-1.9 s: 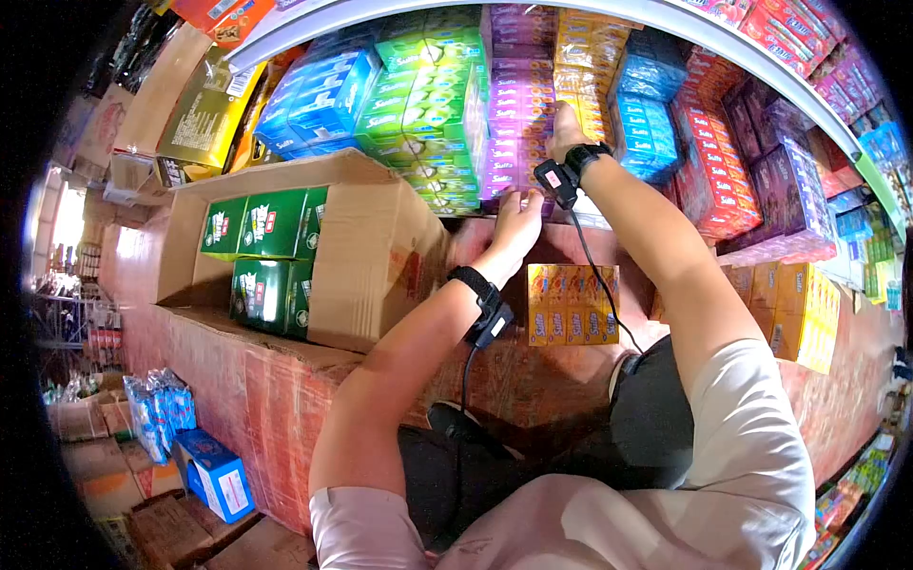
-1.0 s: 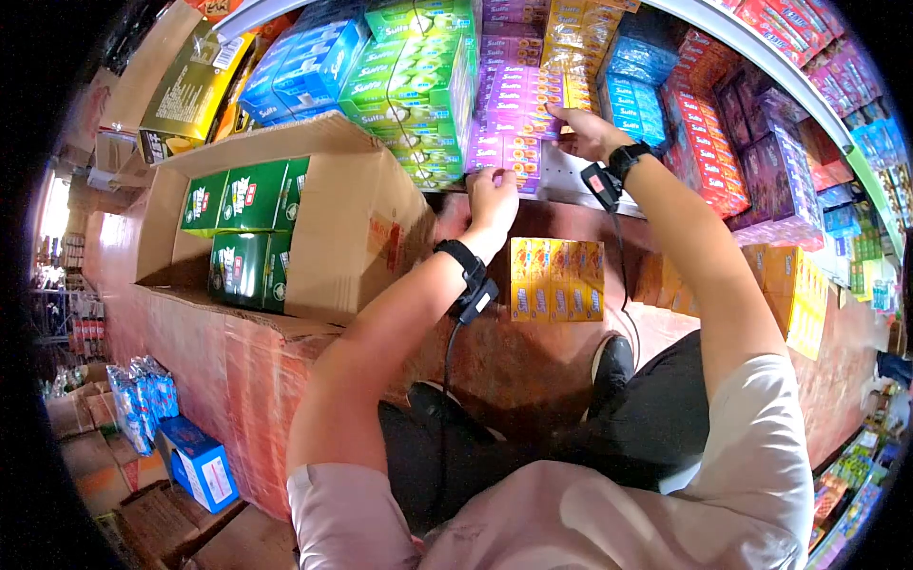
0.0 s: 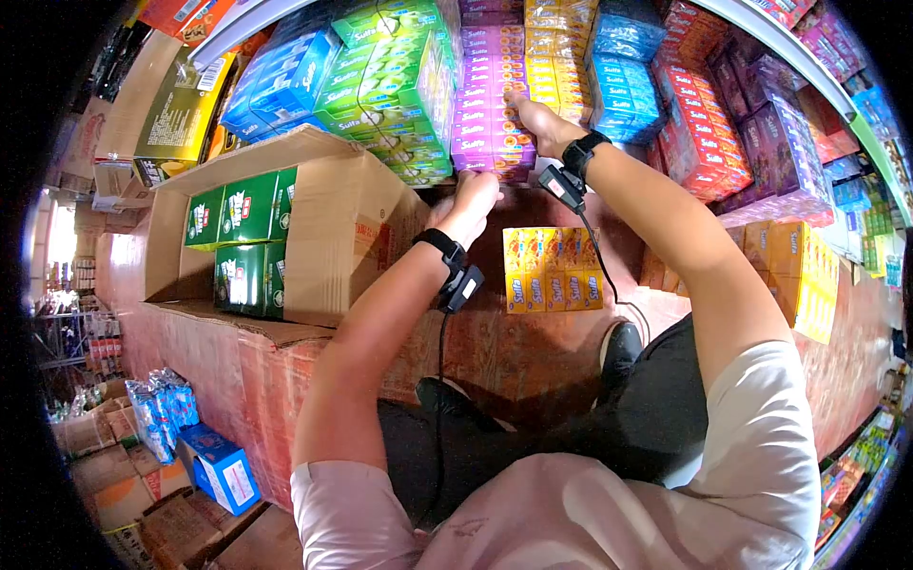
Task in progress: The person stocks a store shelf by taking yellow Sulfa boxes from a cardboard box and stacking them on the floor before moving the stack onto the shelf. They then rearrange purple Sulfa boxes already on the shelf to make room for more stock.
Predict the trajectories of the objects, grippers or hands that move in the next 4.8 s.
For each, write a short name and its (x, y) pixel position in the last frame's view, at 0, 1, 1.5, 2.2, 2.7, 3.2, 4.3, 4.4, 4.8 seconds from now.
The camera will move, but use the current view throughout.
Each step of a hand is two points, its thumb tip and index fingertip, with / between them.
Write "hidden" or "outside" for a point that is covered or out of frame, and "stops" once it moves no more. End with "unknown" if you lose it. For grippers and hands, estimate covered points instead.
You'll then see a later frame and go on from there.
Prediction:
purple Sulfa box: (492, 125) (491, 128) (488, 125) (493, 101) (493, 106) (494, 117) stops
left hand: (490, 178)/(497, 174) (493, 183)/(490, 175) (505, 167)/(509, 166) (526, 137)/(521, 126) (493, 144)/(494, 144) (520, 134)/(522, 136) (544, 152)/(547, 159) (543, 150)/(545, 156) (537, 148)/(540, 151)
right hand: (509, 92)/(491, 109) (524, 112)/(515, 119) (519, 112)/(511, 117) (551, 81)/(540, 110) (526, 94)/(513, 116) (540, 100)/(534, 122) (569, 128)/(567, 127) (565, 128)/(564, 127) (557, 127)/(559, 121)

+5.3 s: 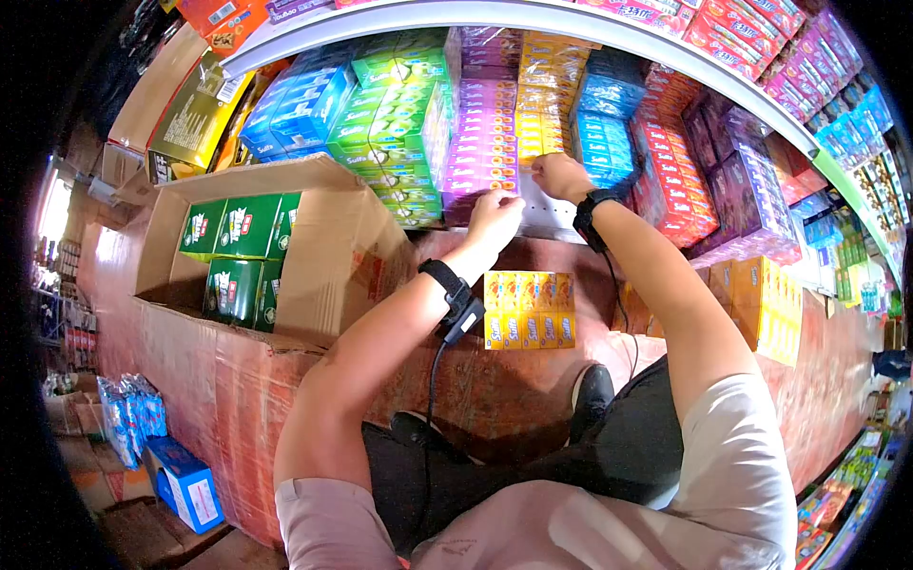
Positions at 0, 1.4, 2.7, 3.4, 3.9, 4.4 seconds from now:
yellow Sulfa box: hidden hidden (587, 13) (587, 13) (601, 12) (588, 39)
left hand: (519, 200)/(521, 202) (521, 203)/(522, 207) (598, 264)/(594, 265) (550, 242)/(539, 244) (548, 246)/(539, 252) (548, 212)/(538, 223)
right hand: (534, 176)/(537, 171) (530, 183)/(533, 173) (506, 88)/(494, 56) (593, 66)/(592, 61) (619, 21)/(616, 10) (621, 24)/(610, 18)

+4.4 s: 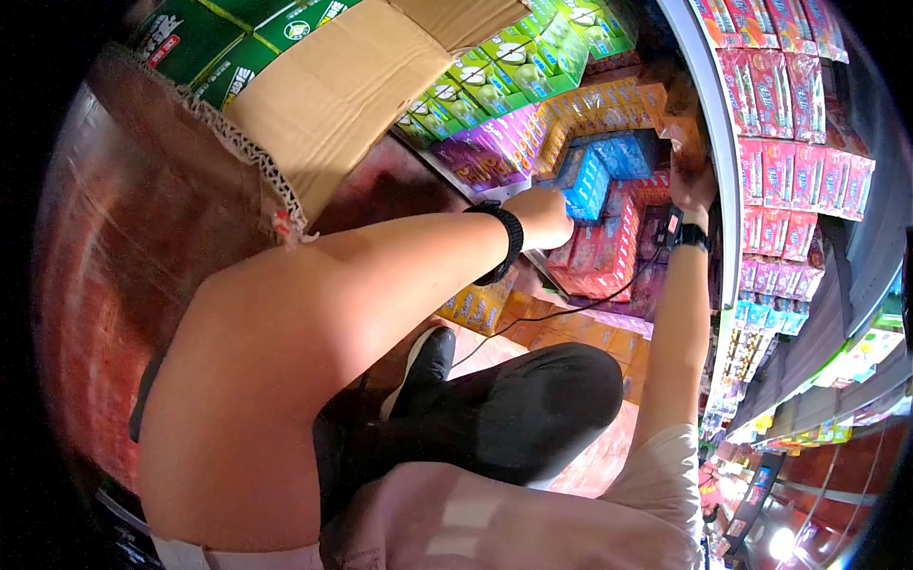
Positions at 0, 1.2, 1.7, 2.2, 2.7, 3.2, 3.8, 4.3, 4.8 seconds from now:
yellow Sulfa box: (686, 140) (505, 284) (523, 301) (540, 307) (540, 307) (540, 307) hidden hidden hidden
yellow Sulfa box: (646, 103) (646, 103) (646, 103) (657, 104) (661, 143) (540, 274) (521, 296) (526, 303) (522, 297)
left hand: (569, 222)/(545, 221) (486, 240)/(440, 209) (497, 233)/(456, 204) (501, 238)/(481, 235) (528, 201)/(511, 213) (508, 174)/(513, 202) (505, 210)/(499, 228) (534, 236)/(521, 244) (528, 237)/(508, 240)
right hand: (706, 150)/(699, 137) (534, 255)/(510, 261) (579, 204)/(563, 209) (656, 112)/(653, 107) (686, 148)/(668, 131) (590, 250)/(559, 238) (566, 257)/(529, 280) (625, 147)/(631, 132) (620, 107)/(649, 81)

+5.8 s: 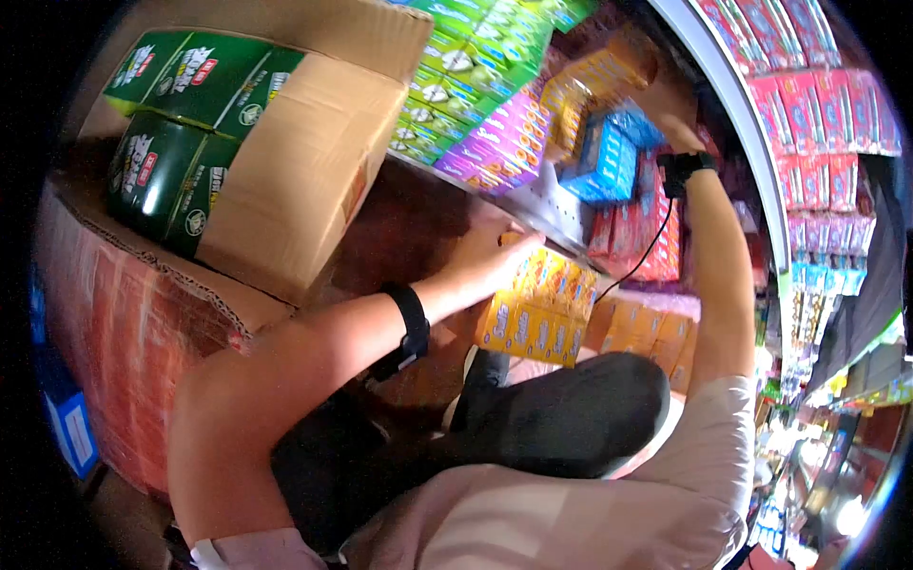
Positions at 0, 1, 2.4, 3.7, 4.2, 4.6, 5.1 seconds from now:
yellow Sulfa box: (539, 306) (527, 350) hidden hidden hidden hidden hidden
yellow Sulfa box: (616, 68) (574, 285) (551, 309) (566, 309) stops
left hand: (536, 239)/(529, 245) (531, 221)/(545, 221) (539, 204)/(532, 252) (548, 226)/(553, 225) (557, 223)/(565, 226) (548, 221)/(557, 225) (556, 229)/(565, 237)
right hand: (616, 87)/(644, 51) (630, 260)/(596, 262) (597, 17)/outside (579, 6)/outside (586, 7)/outside (593, 7)/outside unknown

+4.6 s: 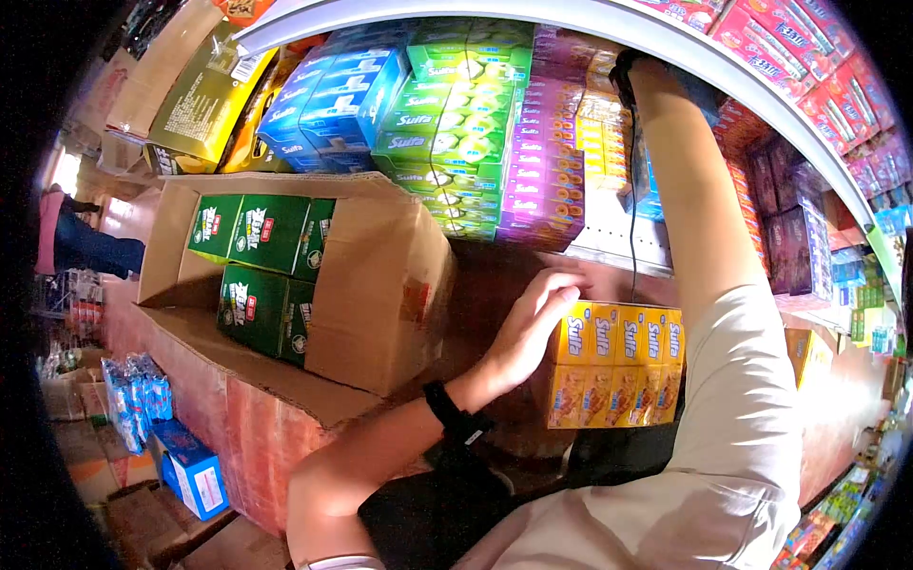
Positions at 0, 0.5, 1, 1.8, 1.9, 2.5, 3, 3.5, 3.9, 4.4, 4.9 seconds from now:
purple Sulfa box: (562, 53) (562, 53) (560, 54) (558, 55) (566, 60) (554, 172) (556, 168) (555, 169) (571, 172) (551, 176) (543, 174)
left hand: (568, 290)/(588, 285) (581, 294)/(601, 293) (585, 297)/(596, 297) (576, 290)/(595, 287) (574, 287)/(596, 288) (530, 250)/(547, 240) (539, 239)/(554, 227) (529, 231)/(551, 227) (537, 224)/(555, 222) (567, 223)/(565, 213) (564, 222)/(561, 220)

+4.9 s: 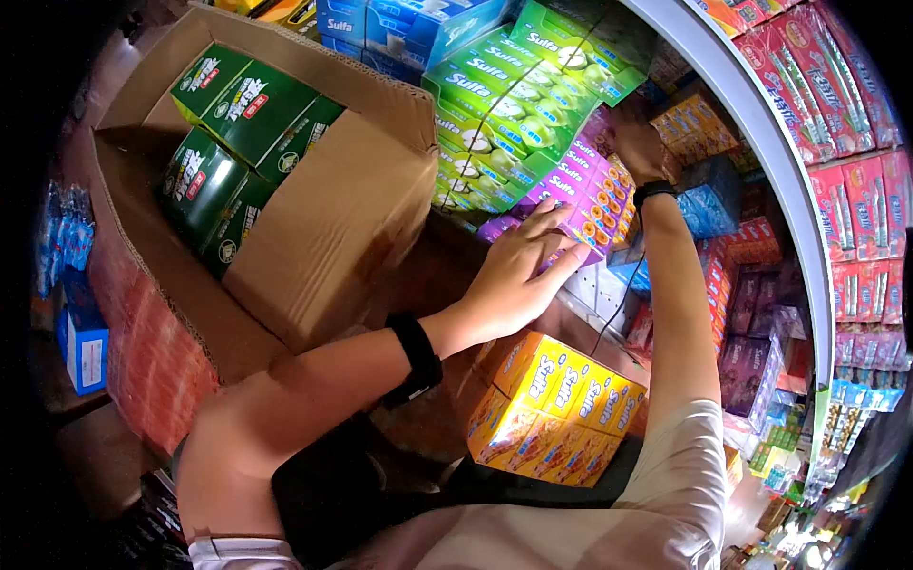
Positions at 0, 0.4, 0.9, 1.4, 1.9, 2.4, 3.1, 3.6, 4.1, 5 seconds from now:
purple Sulfa box: (585, 198) (584, 194) (585, 193) (602, 200) (604, 191) (607, 197) (620, 205) (623, 212) (623, 214) (616, 206)
left hand: (580, 255)/(572, 250) (576, 253)/(570, 252) (573, 251)/(572, 251) (572, 248)/(581, 252) (575, 247)/(586, 253) (576, 247)/(585, 250) (580, 255)/(586, 257) stops
right hand: (613, 121)/(614, 105) (621, 129)/(621, 105) (615, 122)/(625, 101) (609, 135)/(627, 108) (608, 117)/(628, 79) (612, 109)/(630, 73) (642, 144)/(652, 136) (607, 156)/(599, 157) (589, 160)/(593, 154) (620, 133)/(634, 109)

